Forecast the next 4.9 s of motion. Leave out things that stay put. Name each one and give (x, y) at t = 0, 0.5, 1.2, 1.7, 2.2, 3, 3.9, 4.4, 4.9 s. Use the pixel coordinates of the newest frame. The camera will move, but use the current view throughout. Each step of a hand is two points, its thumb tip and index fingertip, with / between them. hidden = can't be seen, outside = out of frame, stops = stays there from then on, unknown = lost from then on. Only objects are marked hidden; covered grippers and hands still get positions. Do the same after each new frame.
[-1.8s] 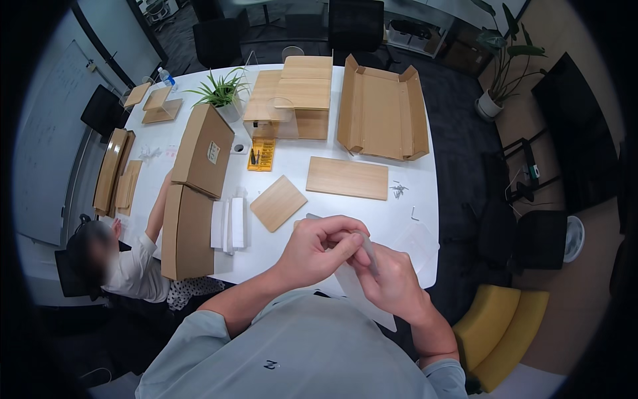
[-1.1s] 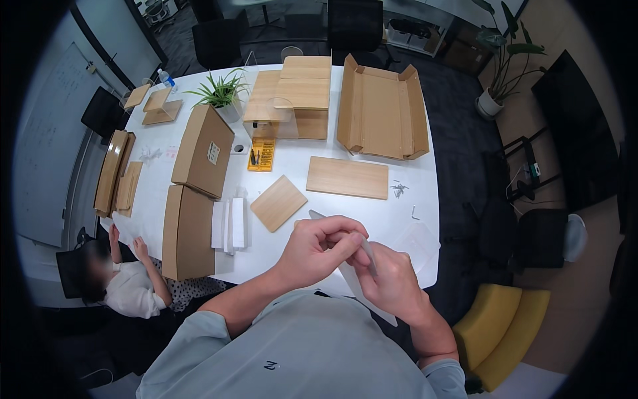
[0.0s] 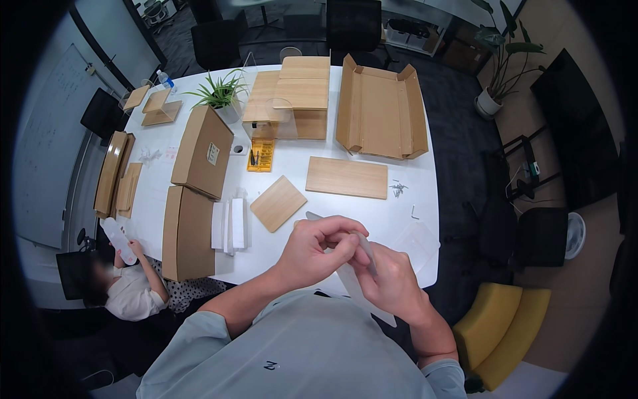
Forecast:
translucent acrylic panel with red logo: (352, 279) (360, 214) (392, 220) (367, 212) (366, 211) (363, 213) (358, 240) (362, 227) (367, 225)
left hand: (356, 240)/(364, 232) (357, 231)/(359, 238) (353, 230)/(350, 237) (359, 226)/(356, 231) (359, 222)/(361, 231) (363, 217)/(365, 224) (362, 215)/(358, 215) (341, 225)/(344, 222) (366, 216)/(358, 222)
right hand: (358, 260)/(358, 255) (378, 241)/(369, 210) (385, 240)/(376, 213) (382, 239)/(377, 212) (383, 238)/(377, 213) (376, 239)/(373, 213) (366, 229)/(366, 215) (404, 210)/(398, 214) (396, 211)/(393, 214)

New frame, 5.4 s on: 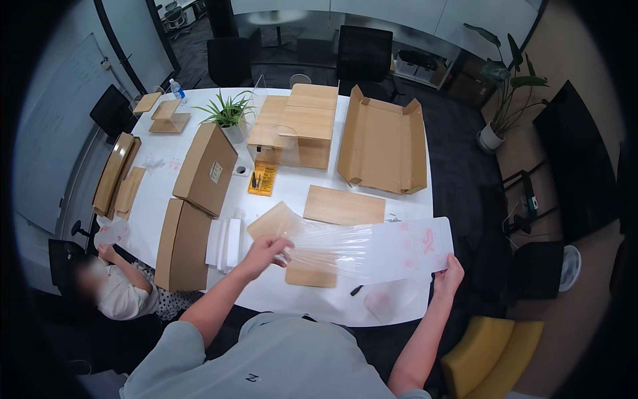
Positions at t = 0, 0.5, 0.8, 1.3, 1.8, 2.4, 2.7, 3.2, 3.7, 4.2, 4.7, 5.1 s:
translucent acrylic panel with red logo: (397, 250) (420, 265) (403, 273) (377, 255) (354, 259) (329, 270) (354, 269) (360, 263) (385, 263) (381, 251) (375, 238) (372, 230)
clear protective plastic film: (324, 247) (229, 193) (224, 209) (220, 199) stops
left hand: (284, 242)/(289, 250) (200, 198)/(202, 202) (211, 191)/(208, 191) (305, 246)/(305, 231) (348, 218)/(347, 223) (343, 194)/(364, 236) (288, 198)/(296, 200) (338, 274)/(339, 277) (333, 274)/(334, 279) (331, 259)/(329, 265) (328, 241)/(329, 248) (328, 233)/(328, 240)
right hand: (451, 252)/(445, 249) (466, 276)/(461, 272) (454, 280)/(449, 277) (423, 254)/(419, 259) (379, 247)/(379, 242) (348, 276)/(346, 266) (369, 281)/(368, 273) (388, 288)/(379, 271) (403, 280)/(395, 267) (398, 272)/(390, 256) (394, 258)/(385, 244) (392, 251)/(383, 236)

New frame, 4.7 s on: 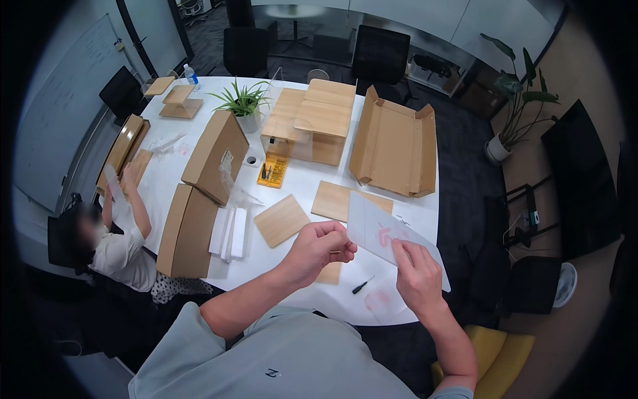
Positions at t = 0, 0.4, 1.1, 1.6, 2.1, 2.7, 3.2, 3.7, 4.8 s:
translucent acrylic panel with red logo: (391, 236) (388, 228) (390, 233) (369, 237) (389, 239) (378, 236) (384, 239) (393, 240) (389, 241)
left hand: (345, 235)/(345, 242) (345, 228)/(344, 235) (342, 227)/(339, 237) (345, 229)/(343, 236) (345, 230)/(343, 236) (350, 225)/(348, 230) (347, 227)/(346, 233) (352, 230)/(348, 232) (349, 232)/(348, 239)
right hand: (405, 259)/(399, 243) (404, 252)/(398, 236) (403, 257)/(398, 240) (394, 266)/(387, 249) (402, 262)/(397, 245) (399, 264)/(393, 246) (399, 262)/(393, 245) (404, 264)/(399, 246) (401, 264)/(398, 248)

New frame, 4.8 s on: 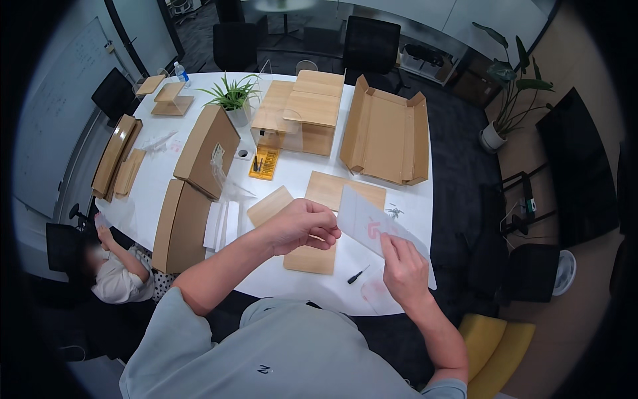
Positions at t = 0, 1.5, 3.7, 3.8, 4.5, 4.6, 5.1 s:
translucent acrylic panel with red logo: (379, 228) (381, 229) (361, 270) stops
left hand: (337, 220)/(336, 227) (343, 218)/(339, 222) (357, 230)/(363, 232) stops
right hand: (392, 252)/(388, 236) (396, 253)/(390, 236) (370, 283)/(368, 276) stops

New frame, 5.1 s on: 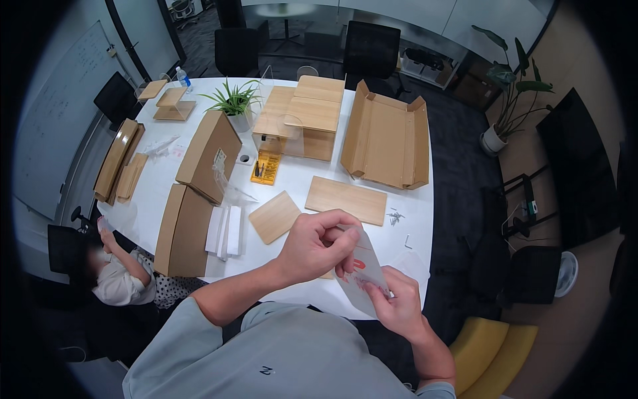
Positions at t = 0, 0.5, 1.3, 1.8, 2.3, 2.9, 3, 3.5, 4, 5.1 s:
translucent acrylic panel with red logo: (362, 272) (371, 251) (380, 225) (380, 225) (385, 230) (372, 241) (371, 241) (384, 233) (380, 234) (365, 297)
left hand: (356, 232)/(362, 235) (359, 230)/(358, 227) (377, 261)/(372, 265) (373, 262)/(368, 269) (372, 261)/(365, 269) (376, 262)/(372, 266) (376, 261)/(373, 267) (371, 260)/(368, 268) (375, 260)/(370, 265) (377, 257)/(383, 250)
right hand: (370, 285)/(368, 277) (383, 275)/(378, 255) (381, 253)/(383, 226) (381, 257)/(377, 231) (386, 262)/(376, 235) (379, 269)/(377, 236) (377, 269)/(377, 236) (386, 265)/(377, 238) (386, 267)/(380, 238) (374, 276)/(369, 256)

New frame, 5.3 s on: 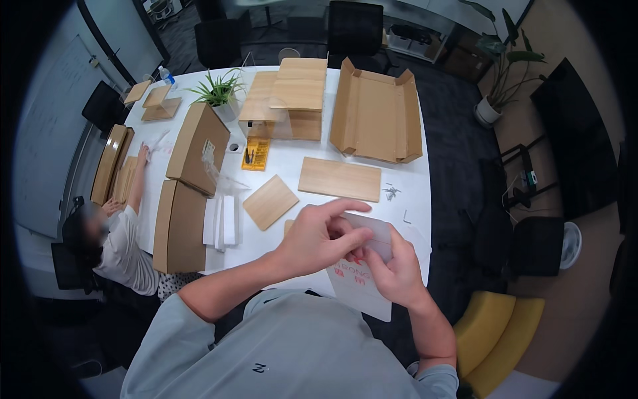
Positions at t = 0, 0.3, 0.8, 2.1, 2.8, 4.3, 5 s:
translucent acrylic panel with red logo: (361, 269) (381, 252) (398, 257) (394, 246) (402, 224) (367, 247) (372, 194)
left hand: (358, 228)/(362, 212) (336, 205)/(341, 206) (352, 209)/(358, 222) (347, 202)/(359, 204) (328, 238)/(335, 231) (362, 243)/(359, 227) (355, 228)/(356, 231)
right hand: (370, 250)/(367, 229) (409, 225)/(403, 211) (433, 228)/(427, 211) (416, 253)/(423, 237) (469, 212)/(464, 200) (366, 255)/(367, 238) (378, 234)/(376, 201)

